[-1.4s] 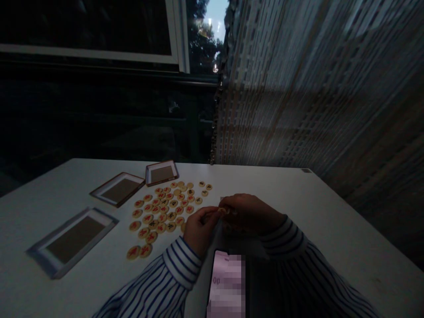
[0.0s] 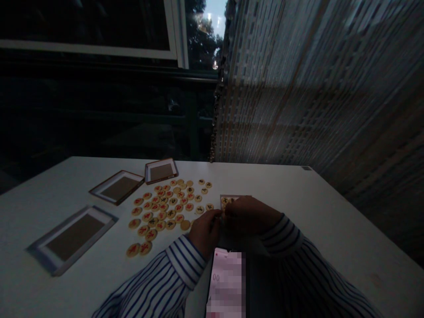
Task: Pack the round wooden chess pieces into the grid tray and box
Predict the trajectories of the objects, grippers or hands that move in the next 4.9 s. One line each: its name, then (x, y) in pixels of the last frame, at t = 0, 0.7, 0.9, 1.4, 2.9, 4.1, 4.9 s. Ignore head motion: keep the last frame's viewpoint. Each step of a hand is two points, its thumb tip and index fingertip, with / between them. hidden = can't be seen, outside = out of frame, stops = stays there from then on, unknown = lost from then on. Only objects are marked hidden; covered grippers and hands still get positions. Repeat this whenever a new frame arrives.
round wooden chess piece with red character: (145, 247) (145, 247) (145, 247) (145, 247) (145, 247) hidden (147, 238)
left hand: (217, 220)/(223, 213) (217, 220)/(223, 213) (217, 220)/(223, 214) (217, 221)/(223, 214) (216, 218)/(221, 212) (164, 219)/(163, 211) (142, 246)/(140, 237)

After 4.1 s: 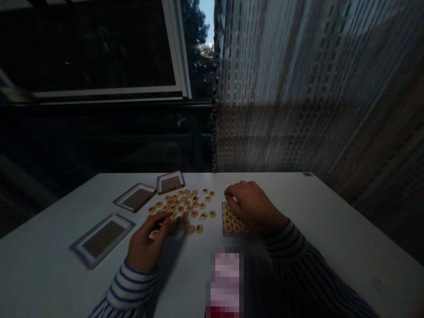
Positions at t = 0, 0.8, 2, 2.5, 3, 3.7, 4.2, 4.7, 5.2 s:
round wooden chess piece with red character: hidden (158, 239) (157, 248) (157, 247) (167, 237) (192, 207) (213, 199) (223, 208) (221, 209)
left hand: (171, 221)/(171, 216) (154, 247)/(152, 239) (158, 250)/(156, 242) (158, 251)/(157, 240) (168, 241)/(168, 232) (194, 210)/(194, 201) (215, 203)/(213, 195) (223, 214)/(223, 207) (222, 215)/(220, 208)
right hand: (229, 196)/(227, 197) (184, 228)/(187, 231) (182, 240)/(182, 240) (185, 228)/(184, 227) (200, 209)/(198, 205) (218, 195)/(214, 191) (225, 189)/(221, 186) (229, 201)/(228, 203) (224, 207)/(222, 208)

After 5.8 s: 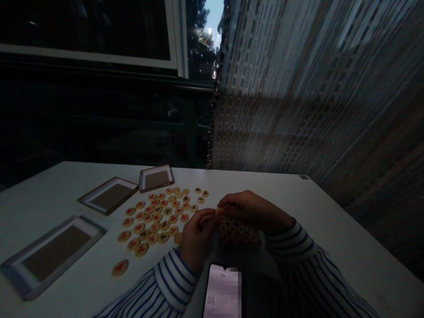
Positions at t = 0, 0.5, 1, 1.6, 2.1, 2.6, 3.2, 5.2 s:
left hand: (219, 218)/(216, 213) (219, 217)/(219, 211) (220, 217)/(218, 212) (217, 216)/(216, 213) (218, 217)/(217, 215) (220, 223)/(219, 216) (220, 227)/(224, 219) (220, 229)/(223, 218)
right hand: (224, 211)/(218, 209) (223, 213)/(219, 211) (225, 210)/(217, 208) (222, 217)/(218, 211) (222, 220)/(219, 215) (230, 218)/(227, 214) (227, 225)/(230, 225) (227, 232)/(227, 226)

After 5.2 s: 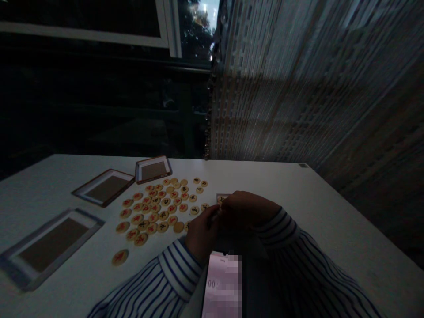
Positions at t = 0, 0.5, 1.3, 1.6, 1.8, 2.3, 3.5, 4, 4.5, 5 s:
left hand: (219, 217)/(222, 207) (218, 220)/(222, 206) (218, 219)/(220, 207) (220, 218)/(222, 207) (219, 217)/(221, 207) (220, 217)/(222, 207) (209, 208)/(208, 198) (186, 204)/(186, 198) (169, 224)/(177, 211) (167, 225)/(176, 213)
right hand: (227, 220)/(226, 214) (226, 218)/(228, 213) (223, 223)/(223, 214) (224, 223)/(222, 211) (226, 218)/(225, 209) (226, 222)/(225, 210) (227, 199)/(227, 197) (220, 193)/(218, 190) (214, 200)/(213, 198) (214, 202)/(213, 199)

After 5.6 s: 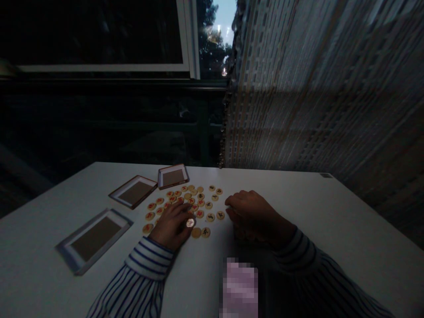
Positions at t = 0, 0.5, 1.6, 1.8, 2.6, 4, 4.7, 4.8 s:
round wooden chess piece with red character: (190, 223) (193, 218) (221, 210) (228, 207) (236, 214) (237, 214) stops
left hand: (188, 226)/(194, 217) (191, 223)/(197, 211) (217, 215)/(222, 204) (226, 212)/(229, 203) (234, 221)/(233, 210) (235, 215)/(230, 212) stops
right hand: (230, 210)/(228, 206) (231, 208)/(230, 204) (241, 199)/(238, 194) (242, 199)/(239, 193) (242, 212)/(239, 207) (241, 214)/(234, 208) stops

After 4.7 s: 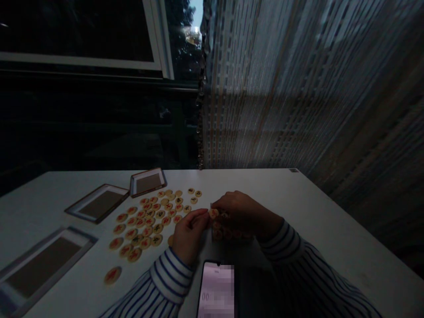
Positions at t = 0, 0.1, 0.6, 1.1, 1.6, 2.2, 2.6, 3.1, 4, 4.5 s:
left hand: (210, 215)/(209, 212) (210, 215)/(208, 212) (212, 219)/(212, 217) stops
right hand: (218, 218)/(213, 210) (219, 216)/(214, 209) (232, 219)/(231, 217) (229, 226)/(230, 220) (227, 227)/(227, 221) (227, 229)/(227, 225) (226, 231)/(231, 228) (229, 228)/(227, 225) (231, 213)/(231, 215) (230, 212)/(231, 213)

